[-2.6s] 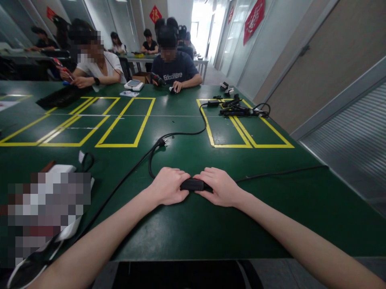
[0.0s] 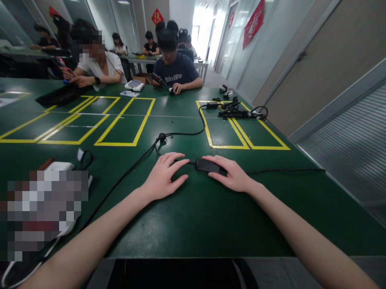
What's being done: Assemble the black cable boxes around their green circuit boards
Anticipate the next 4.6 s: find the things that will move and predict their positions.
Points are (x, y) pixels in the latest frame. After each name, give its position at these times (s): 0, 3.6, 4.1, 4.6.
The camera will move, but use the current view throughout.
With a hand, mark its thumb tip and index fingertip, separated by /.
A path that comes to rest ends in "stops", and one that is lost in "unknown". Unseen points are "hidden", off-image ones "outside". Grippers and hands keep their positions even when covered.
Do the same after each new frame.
green circuit board with black power cable: (208, 166) hidden (277, 145) (279, 146)
black box bottom shell: (207, 169) hidden (271, 148) (269, 148)
left hand: (185, 175)/(190, 164) (188, 187)/(193, 181) stops

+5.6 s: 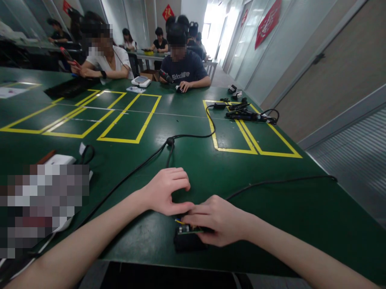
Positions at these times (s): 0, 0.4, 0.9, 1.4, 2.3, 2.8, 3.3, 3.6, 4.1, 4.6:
green circuit board with black power cable: (189, 228) (195, 187) (195, 189) (195, 188) (195, 193) (191, 185) (189, 179) (190, 178) (189, 188) (188, 192)
black box bottom shell: (190, 242) (196, 199) (196, 199) (196, 199) (196, 199) (196, 209) (187, 194) stops
left hand: (196, 203)/(185, 196) (190, 189)/(175, 187) (189, 194)/(187, 185) (186, 194)/(187, 187) (185, 207)/(189, 186) (185, 186)/(183, 178) (183, 180)/(184, 171) (182, 179)/(176, 177) (175, 188)/(171, 185) (174, 196)/(171, 192)
right hand: (195, 233)/(183, 226) (202, 191)/(193, 184) (203, 191)/(190, 185) (202, 190)/(195, 184) (202, 194)/(194, 191) (201, 212)/(198, 192) (195, 197)/(193, 191) (204, 179)/(202, 179) (205, 188)/(202, 187) (203, 191)/(200, 190)

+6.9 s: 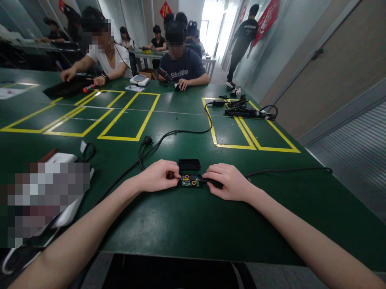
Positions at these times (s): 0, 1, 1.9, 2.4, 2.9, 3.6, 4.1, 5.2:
black box lid: (189, 165) (193, 167) (194, 171) (194, 170) (194, 171) (192, 177) stops
left hand: (176, 181)/(174, 184) (180, 183)/(179, 183) (187, 190)/(188, 179) (187, 189)/(187, 183) (188, 188)/(188, 183) (187, 189)/(192, 174) stops
right hand: (207, 182)/(203, 181) (203, 172)/(196, 164) (202, 173)/(195, 167) (203, 173)/(197, 167) (203, 174)/(198, 167) (202, 186)/(199, 174) (200, 187)/(199, 182) (200, 185)/(193, 175)

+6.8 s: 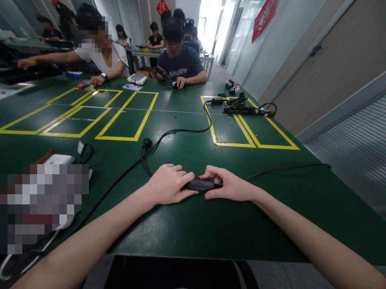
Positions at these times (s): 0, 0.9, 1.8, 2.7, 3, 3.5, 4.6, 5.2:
green circuit board with black power cable: (201, 185) (278, 130) (268, 144) (266, 146) (268, 144) hidden (196, 187) (194, 182)
black box bottom shell: (201, 189) (278, 133) (267, 146) (263, 148) (262, 147) hidden (190, 191) (190, 191)
black box lid: (201, 184) (279, 128) (268, 143) (268, 142) (269, 141) hidden hidden (190, 166)
left hand: (197, 190)/(188, 181) (189, 181)/(191, 178) (185, 175)/(186, 173) (183, 172)/(183, 168) (174, 160)/(171, 155) (171, 154)/(167, 155) (194, 197)/(194, 181) (193, 193)/(190, 171)
right hand: (203, 199)/(205, 184) (274, 131)/(288, 134) (262, 148)/(270, 146) (265, 143)/(273, 137) (259, 145)/(268, 138) unknown

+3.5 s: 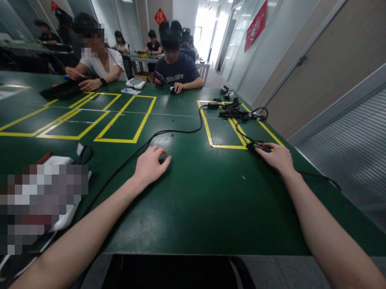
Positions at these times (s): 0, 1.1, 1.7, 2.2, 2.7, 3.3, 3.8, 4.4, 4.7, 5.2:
green circuit board with black power cable: hidden (193, 188) (191, 183) (190, 185) (190, 180) (187, 179) (188, 176) (187, 188) stops
left hand: (169, 156)/(165, 157) (191, 198)/(191, 182) (190, 194)/(187, 172) (188, 193)/(190, 176) (181, 179)/(183, 177) (174, 178)/(173, 179) (172, 176)/(172, 178) (173, 189)/(170, 188) stops

